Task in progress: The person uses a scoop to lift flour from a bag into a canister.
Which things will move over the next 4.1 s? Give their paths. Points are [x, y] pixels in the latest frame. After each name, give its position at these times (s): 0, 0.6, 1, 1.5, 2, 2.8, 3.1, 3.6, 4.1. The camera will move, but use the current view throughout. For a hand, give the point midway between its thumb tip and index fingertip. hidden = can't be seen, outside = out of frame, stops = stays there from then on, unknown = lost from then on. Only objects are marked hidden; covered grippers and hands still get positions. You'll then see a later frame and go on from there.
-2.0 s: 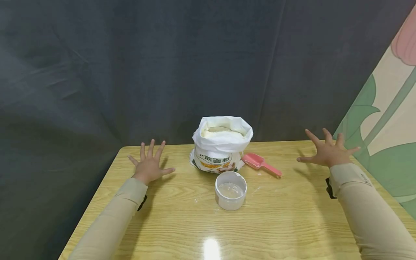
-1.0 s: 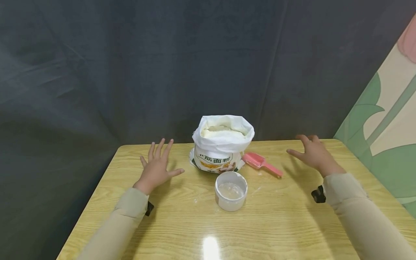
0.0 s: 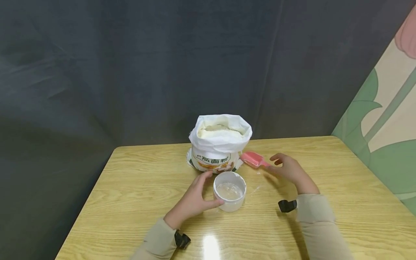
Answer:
pink plastic scoop: [257, 162] [259, 162] [259, 161] [259, 160] [262, 157] [279, 145] [285, 138] [275, 123] [257, 122]
left hand: [223, 185] [230, 188] stops
right hand: [273, 163] [273, 170] [271, 170] [268, 168] [273, 160] [295, 145] [304, 138] [293, 119] [270, 117]

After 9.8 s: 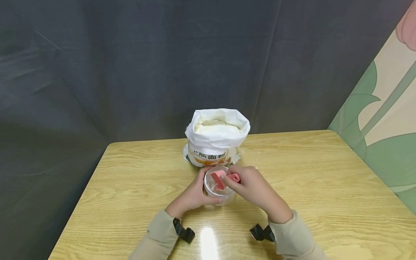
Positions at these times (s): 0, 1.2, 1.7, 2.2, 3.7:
pink plastic scoop: [222, 179] [234, 171] [245, 154] [254, 127] [227, 120]
right hand: [232, 181] [250, 169] [264, 151] [275, 125] [237, 115]

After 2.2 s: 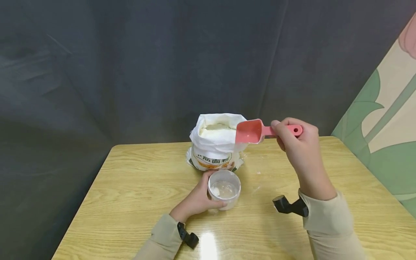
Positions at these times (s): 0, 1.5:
pink plastic scoop: [259, 131] [231, 125]
right hand: [280, 130] [241, 119]

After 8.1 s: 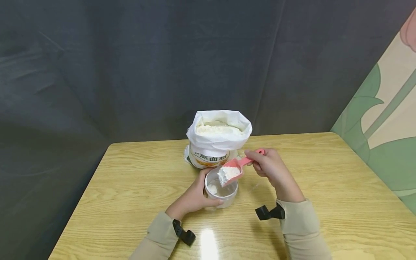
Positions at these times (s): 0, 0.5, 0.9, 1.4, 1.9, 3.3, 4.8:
pink plastic scoop: [236, 168] [236, 170] [234, 172] [233, 172] [233, 173] [244, 155] [226, 118]
right hand: [254, 158] [251, 161] [250, 162] [246, 163] [247, 163] [265, 147] [239, 109]

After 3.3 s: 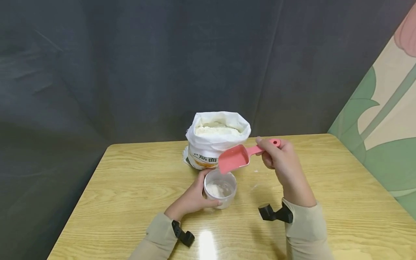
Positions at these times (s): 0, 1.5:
pink plastic scoop: [242, 155] [225, 119]
right hand: [264, 147] [238, 111]

